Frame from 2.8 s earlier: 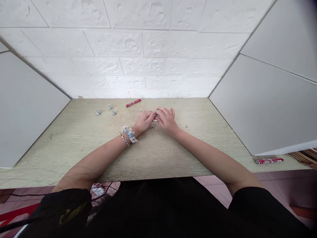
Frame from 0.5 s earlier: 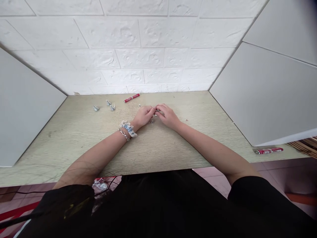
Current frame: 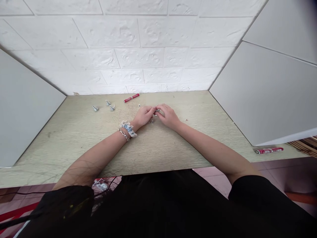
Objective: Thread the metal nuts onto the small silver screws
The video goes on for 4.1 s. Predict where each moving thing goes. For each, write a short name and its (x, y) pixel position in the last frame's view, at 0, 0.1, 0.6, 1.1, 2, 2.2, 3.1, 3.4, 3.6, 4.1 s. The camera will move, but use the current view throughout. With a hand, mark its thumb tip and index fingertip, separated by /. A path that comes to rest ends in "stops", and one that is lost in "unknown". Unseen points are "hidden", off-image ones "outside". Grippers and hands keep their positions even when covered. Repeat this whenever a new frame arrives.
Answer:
small silver screw with washer: (157, 110) (157, 111) (158, 112) (157, 111) (158, 112) (158, 112) (156, 109) (128, 92) (119, 91) (104, 94)
left hand: (155, 107)/(152, 117) (155, 107)/(152, 117) (157, 108)/(152, 118) (156, 108)/(152, 118) (157, 109)/(152, 118) (157, 109)/(151, 118) (156, 107)/(151, 112) (134, 92)/(134, 90) (125, 94)/(125, 90) (109, 92)/(109, 89)

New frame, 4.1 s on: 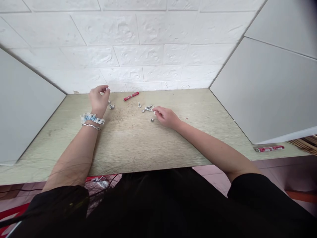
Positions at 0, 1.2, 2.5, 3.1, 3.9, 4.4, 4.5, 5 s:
small silver screw with washer: (104, 93) hidden (111, 103) stops
small silver screw: (150, 107) (150, 107) hidden (155, 102) (152, 104) (153, 105) stops
left hand: (108, 90)/(109, 88) (108, 93)/(111, 90) (150, 112)/(148, 112) (154, 102)/(155, 103) (151, 103)/(153, 104) (152, 106)/(154, 105) stops
right hand: (156, 113)/(152, 112) (156, 113)/(151, 110) (156, 113)/(154, 113) (155, 113)/(153, 113) (152, 121)/(151, 114) (159, 112)/(159, 109) (159, 112)/(159, 110) (159, 111)/(157, 111)

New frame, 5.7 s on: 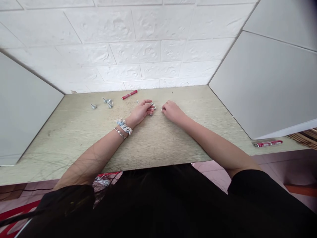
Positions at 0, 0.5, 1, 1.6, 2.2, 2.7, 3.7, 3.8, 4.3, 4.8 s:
flat silver washer: hidden (162, 108) (158, 105) (157, 108) (155, 107) (154, 108) (150, 103) (149, 102) (151, 103) hidden
left hand: (151, 105)/(152, 102) (152, 106)/(153, 103) (158, 108)/(157, 103) (158, 111)/(160, 107) (156, 111)/(158, 103) (154, 111)/(159, 106) (152, 106)/(154, 107) (151, 105)/(153, 105) (153, 104)/(154, 101) (153, 107)/(153, 111)
right hand: (162, 110)/(162, 111) (162, 110)/(162, 109) (159, 107)/(159, 109) (158, 107)/(158, 110) (157, 108)/(155, 109) (155, 109)/(154, 109) (156, 111)/(151, 106) (155, 113)/(150, 107) (153, 115)/(153, 115) (156, 113)/(154, 113)

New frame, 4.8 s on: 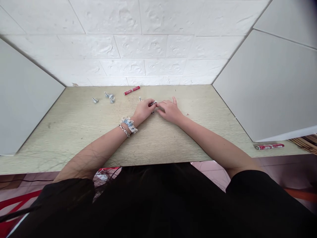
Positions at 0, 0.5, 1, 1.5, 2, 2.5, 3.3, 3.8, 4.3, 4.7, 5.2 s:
right hand: (158, 110)/(156, 110) (160, 109)/(159, 109) (162, 110)/(162, 112) (161, 108)/(161, 110) (161, 107)/(162, 109) (161, 106)/(161, 108) (156, 111)/(156, 113) (154, 119)/(156, 118) (153, 119)/(155, 120) (153, 119)/(155, 121) (154, 114)/(154, 115)

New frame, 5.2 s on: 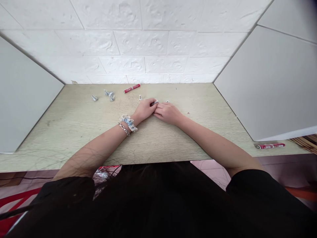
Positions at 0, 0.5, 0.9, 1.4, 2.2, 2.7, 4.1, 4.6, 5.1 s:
metal nut: (167, 102) (167, 102) (167, 101) (167, 101) (159, 101) (160, 101) (160, 101) (161, 101) (162, 103)
left hand: (158, 103)/(154, 109) (155, 99)/(153, 105) (156, 100)/(154, 105) (158, 104)/(157, 107) (158, 105)/(160, 106) stops
right hand: (154, 113)/(154, 114) (159, 108)/(158, 102) (165, 106)/(159, 104) (166, 103)/(165, 104) (159, 103)/(157, 102) (160, 102)/(159, 102) (159, 102)/(156, 102) (160, 102)/(157, 101) (161, 102)/(163, 107)

